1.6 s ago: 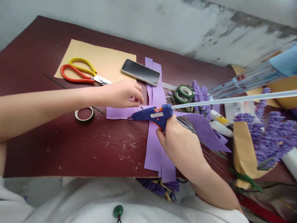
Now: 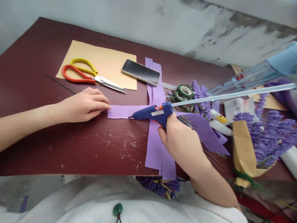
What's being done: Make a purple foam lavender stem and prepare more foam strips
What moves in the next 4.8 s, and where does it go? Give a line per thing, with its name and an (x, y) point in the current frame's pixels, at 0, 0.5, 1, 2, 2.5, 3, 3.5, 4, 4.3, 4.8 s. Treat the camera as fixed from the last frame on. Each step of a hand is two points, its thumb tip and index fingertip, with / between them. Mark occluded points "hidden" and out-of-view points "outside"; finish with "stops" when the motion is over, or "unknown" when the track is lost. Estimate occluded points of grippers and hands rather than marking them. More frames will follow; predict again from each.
blue hot glue gun: (156, 113) (159, 115) (182, 93) (148, 102) stops
long purple foam strip: (181, 114) (179, 114) (162, 114) (167, 126) (167, 125) (164, 126) (161, 125) (160, 123) (161, 122) (158, 121)
thin green stem wire: (72, 92) (72, 92) (72, 92) (54, 84) (59, 89) stops
left hand: (104, 111)/(111, 112) (103, 113)/(112, 112) (101, 116)/(109, 112) (70, 114)/(67, 113) (86, 118)/(91, 112) (89, 120)/(100, 116) (87, 124)/(97, 124) (88, 121)/(100, 113) (90, 122)/(100, 114) (92, 120)/(95, 119)
right hand: (163, 126)/(167, 113) (166, 128)/(169, 123) (169, 110)/(181, 99) (130, 122)/(126, 114) (129, 120)/(129, 119) (135, 125)/(125, 121) (132, 123)/(124, 115) (125, 122)/(124, 115) (124, 123)/(123, 120) (125, 124)/(121, 125)

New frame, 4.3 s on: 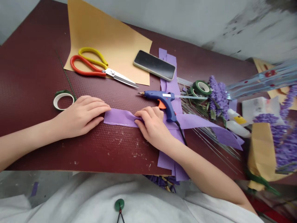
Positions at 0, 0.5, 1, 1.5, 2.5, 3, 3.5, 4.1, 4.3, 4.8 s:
left hand: (102, 118)/(111, 110) (104, 116)/(106, 116) (101, 117)/(104, 120) (100, 121)/(106, 124) (91, 132)/(113, 123) (98, 139)/(116, 125) (101, 142)/(118, 126) (104, 147)/(120, 126) (105, 146)/(120, 127) (106, 145)/(119, 127)
right hand: (136, 120)/(134, 117) (138, 121)/(134, 122) (141, 123)/(131, 125) (138, 128)/(131, 128) (138, 132)/(130, 129) (138, 131)/(132, 130) (133, 135)/(124, 127) (133, 137)/(124, 128) (133, 136)/(124, 128) (132, 136)/(122, 127)

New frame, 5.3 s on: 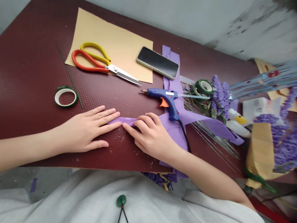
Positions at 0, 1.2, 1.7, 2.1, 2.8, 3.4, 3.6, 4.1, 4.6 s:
left hand: (108, 143)/(122, 124) (104, 130)/(115, 102) (100, 112)/(103, 111) (93, 109)/(110, 103) (95, 115)/(109, 109) (95, 117)/(97, 116) (82, 114)/(114, 118) (80, 114)/(121, 129) (90, 126)/(105, 122)

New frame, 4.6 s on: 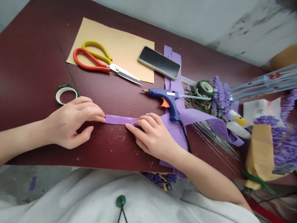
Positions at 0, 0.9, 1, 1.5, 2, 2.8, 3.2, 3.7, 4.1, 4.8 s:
blue hot glue gun: (169, 96) (169, 96) (169, 96) (169, 96) (169, 96) (169, 96) (168, 96) (181, 109) (163, 115) (156, 115)
long purple foam strip: (184, 117) (186, 117) (186, 116) (186, 118) (187, 118) (166, 123) (174, 122) (166, 127) (184, 112) (178, 113)
left hand: (91, 125)/(106, 121) (104, 144)/(124, 129) (105, 145)/(124, 128) (108, 145)/(125, 128) (74, 88)/(115, 104) (107, 145)/(122, 128) (108, 143)/(122, 127) (108, 139)/(119, 120) (108, 137)/(123, 121) (109, 140)/(125, 120)
right hand: (136, 133)/(127, 127) (139, 132)/(132, 128) (140, 131)/(133, 127) (139, 131)/(130, 125) (138, 133)/(129, 124) (170, 106)/(171, 107) (168, 110)/(175, 111) (185, 128)/(185, 119) (157, 127)/(171, 117) (157, 126)/(161, 118)

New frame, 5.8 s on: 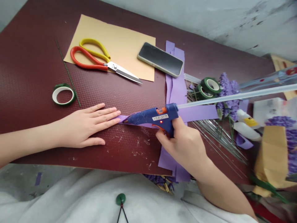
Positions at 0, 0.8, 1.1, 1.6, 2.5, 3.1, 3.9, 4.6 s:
blue hot glue gun: (157, 116) (157, 117) (153, 120) (156, 119) (160, 120) (166, 120) (169, 124) (174, 95)
long purple foam strip: (181, 115) (152, 127) (143, 129) (146, 128) (148, 130) (149, 129) (137, 122) (151, 127)
left hand: (106, 141)/(122, 120) (102, 123)/(116, 122) (96, 121)/(110, 123) (103, 132)/(112, 121) (102, 134)/(116, 123) stops
right hand: (163, 129)/(162, 123) (164, 129)/(161, 115) (159, 130)/(157, 121) (163, 130)/(160, 122) (166, 130)/(165, 118) (173, 129)/(171, 120) (179, 132)/(180, 132) (163, 109)/(175, 107)

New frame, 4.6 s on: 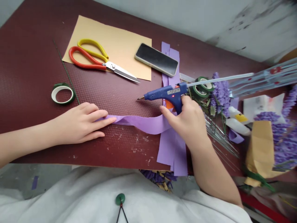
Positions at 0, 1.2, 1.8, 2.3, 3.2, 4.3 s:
blue hot glue gun: (170, 94) (164, 98) stops
long purple foam strip: (149, 125) (136, 117) stops
left hand: (104, 132)/(116, 119) (94, 118)/(108, 121) (94, 118)/(112, 117) (104, 130)/(116, 119) (108, 135)/(123, 119) (109, 146)/(124, 126)
right hand: (161, 107)/(172, 105) (142, 120)/(140, 121) (143, 121)/(137, 120) (138, 128)/(131, 119) (132, 134)/(128, 119) (137, 129)/(131, 121)

